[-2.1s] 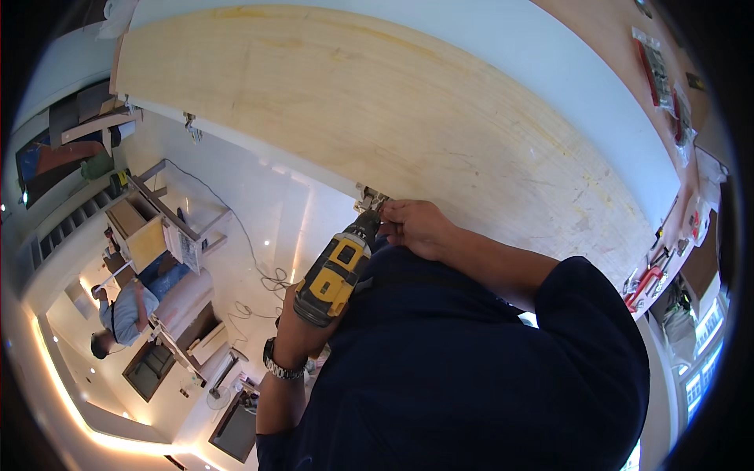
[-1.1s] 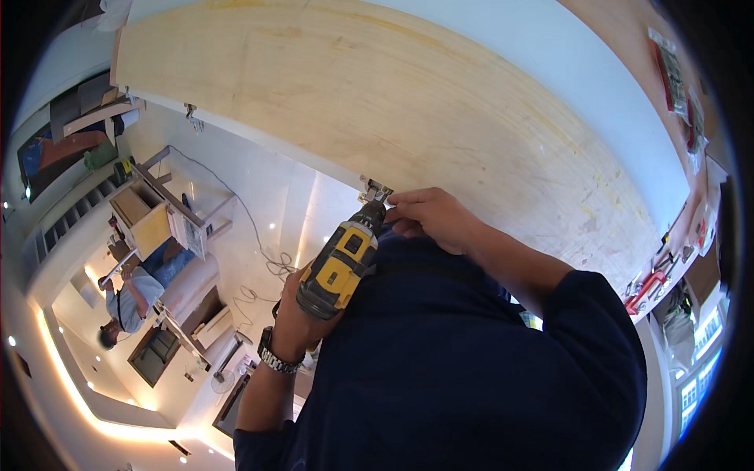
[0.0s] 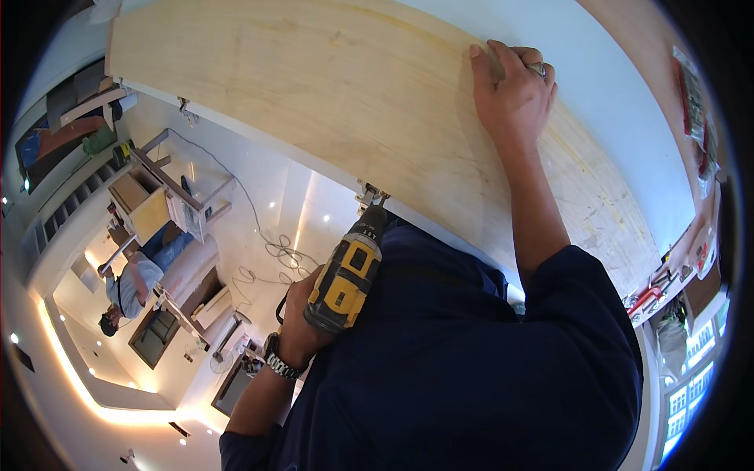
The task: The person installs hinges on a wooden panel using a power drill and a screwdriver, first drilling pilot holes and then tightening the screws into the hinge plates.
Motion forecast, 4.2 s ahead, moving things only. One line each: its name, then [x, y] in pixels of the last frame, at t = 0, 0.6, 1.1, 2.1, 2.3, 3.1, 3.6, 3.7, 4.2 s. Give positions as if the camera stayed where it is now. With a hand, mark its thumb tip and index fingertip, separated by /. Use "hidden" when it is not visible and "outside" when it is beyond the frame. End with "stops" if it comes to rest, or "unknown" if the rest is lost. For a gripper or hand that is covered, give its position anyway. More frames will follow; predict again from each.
yellow and black cordless drill: [348, 273] [348, 273] [349, 266] [341, 278] [356, 283] [317, 252] [179, 202] [164, 188] [161, 129]
left hand: [357, 302]/[346, 272] [357, 304]/[345, 274] [360, 293]/[353, 270] [354, 287]/[352, 282] [370, 291]/[369, 287] [324, 258]/[320, 251] [197, 211]/[194, 207] [181, 195]/[178, 191] [165, 146]/[168, 135]
right hand: [478, 55]/[494, 48] [473, 56]/[490, 48] [481, 51]/[495, 44] [389, 145]/[425, 93] [399, 136]/[437, 85] [406, 142]/[438, 93] [258, 106]/[262, 60] [251, 113]/[247, 64] [267, 119]/[251, 74]

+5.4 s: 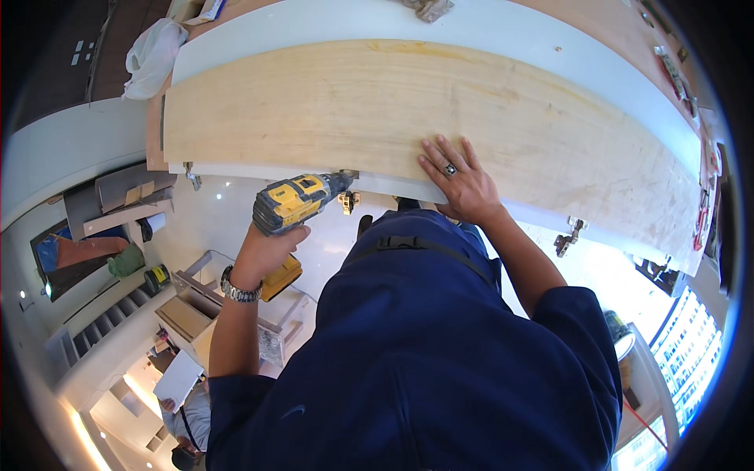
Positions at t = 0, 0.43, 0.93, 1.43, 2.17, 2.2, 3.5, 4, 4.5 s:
yellow and black cordless drill: [296, 201] [303, 188] [300, 190] [272, 201] [282, 181] [282, 181] [365, 248] [413, 116] [432, 96]
left hand: [307, 229]/[303, 218] [310, 222]/[309, 213] [311, 227]/[309, 220] [287, 230]/[285, 223] [289, 216]/[286, 208] [288, 216]/[286, 207] [383, 245]/[378, 225] [417, 111]/[415, 113] [438, 93]/[433, 93]

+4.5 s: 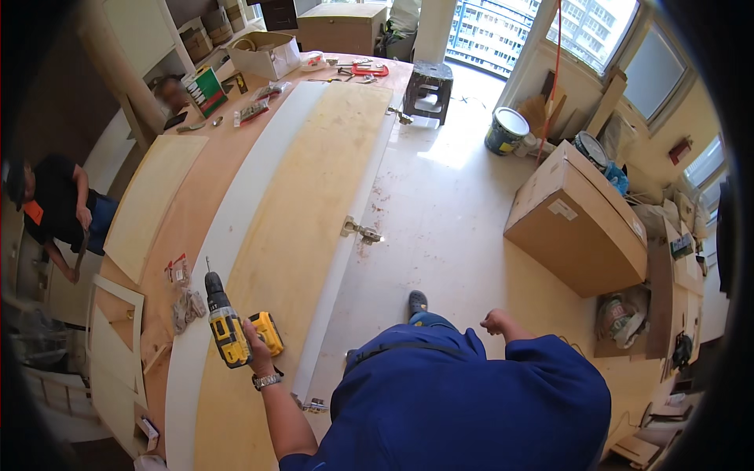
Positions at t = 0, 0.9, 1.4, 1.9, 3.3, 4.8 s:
yellow and black handled screwdriver: hidden [335, 78] [335, 78] [335, 78] [324, 88] [318, 82]
left hand: [248, 322]/[251, 325] [355, 248]/[344, 240] [339, 137]/[322, 127] [350, 152]/[331, 147] unknown
right hand: [478, 322]/[486, 326] [503, 287]/[505, 291] [514, 276]/[514, 282] [497, 198]/[496, 203] [334, 93]/[325, 94] [372, 116]/[358, 110]

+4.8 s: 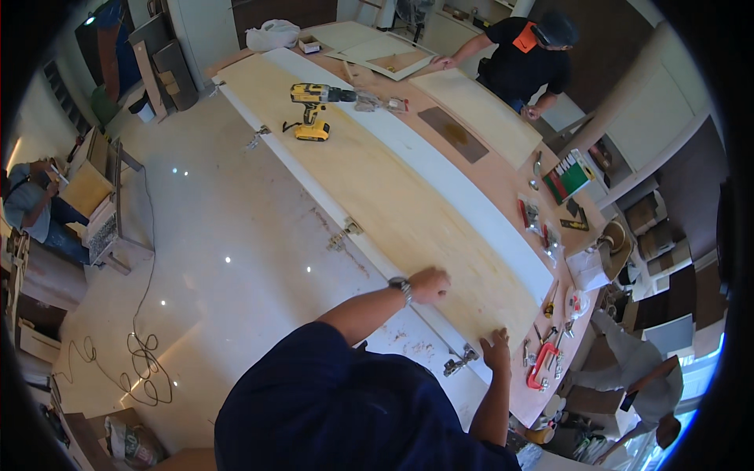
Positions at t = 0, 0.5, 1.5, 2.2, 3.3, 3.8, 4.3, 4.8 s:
left hand: [445, 296]/[444, 288] [264, 324]/[261, 327] [221, 313]/[221, 318] [217, 297]/[216, 299] [213, 177]/[213, 181] [253, 153]/[260, 158] stops
right hand: [482, 342]/[497, 332] [494, 340]/[496, 339] [354, 173]/[353, 173] [257, 169]/[265, 170] [277, 169]/[281, 171] [338, 164]/[341, 164] [331, 161]/[333, 161] [331, 160]/[334, 160]

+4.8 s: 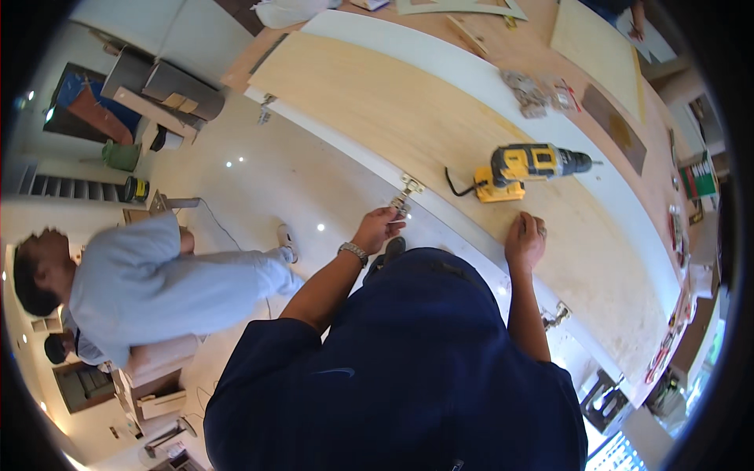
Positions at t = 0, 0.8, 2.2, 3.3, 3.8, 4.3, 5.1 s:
left hand: [394, 208]/[401, 211] [404, 212]/[407, 209] [413, 219]/[410, 214] [394, 217]/[401, 218] [348, 270]/[344, 270] [390, 264]/[390, 262] [499, 271]/[524, 254]
right hand: [520, 219]/[523, 215] [527, 220]/[532, 214] [514, 236]/[528, 224] [497, 245]/[517, 233] [469, 375]/[472, 375] [474, 336]/[474, 333] [446, 376]/[443, 377]

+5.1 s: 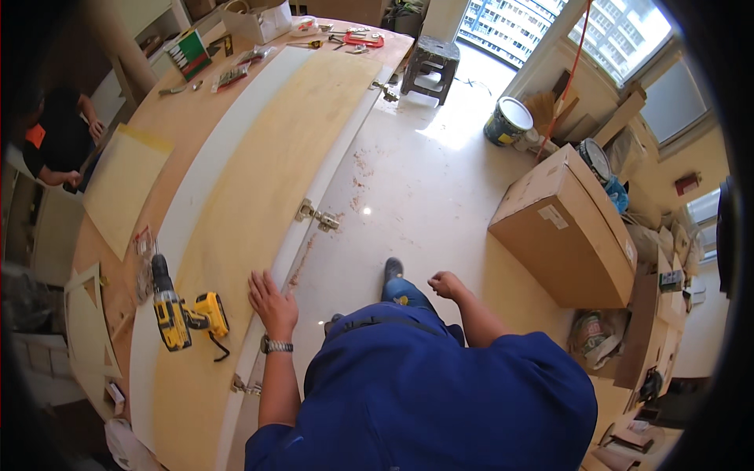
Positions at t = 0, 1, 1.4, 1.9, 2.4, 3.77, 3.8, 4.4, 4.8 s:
yellow and black handled screwdriver: [309, 45] [309, 45] [309, 45] [306, 44] [398, 50] [400, 107] [399, 106] [408, 97] [409, 92]
left hand: [288, 290]/[265, 273] [338, 127]/[329, 126] [339, 51]/[329, 49] [319, 53]/[311, 55] [396, 73]/[393, 67] [403, 123]/[397, 127] [400, 123]/[394, 126] [411, 110]/[402, 116] [413, 106]/[405, 111]
right hand: [428, 282]/[432, 283] [479, 238]/[479, 243] [508, 206]/[510, 211] [482, 147]/[483, 153] [407, 50]/[398, 56] [405, 100]/[404, 106] [403, 101]/[402, 106] [397, 117]/[384, 118] [396, 114]/[388, 117]

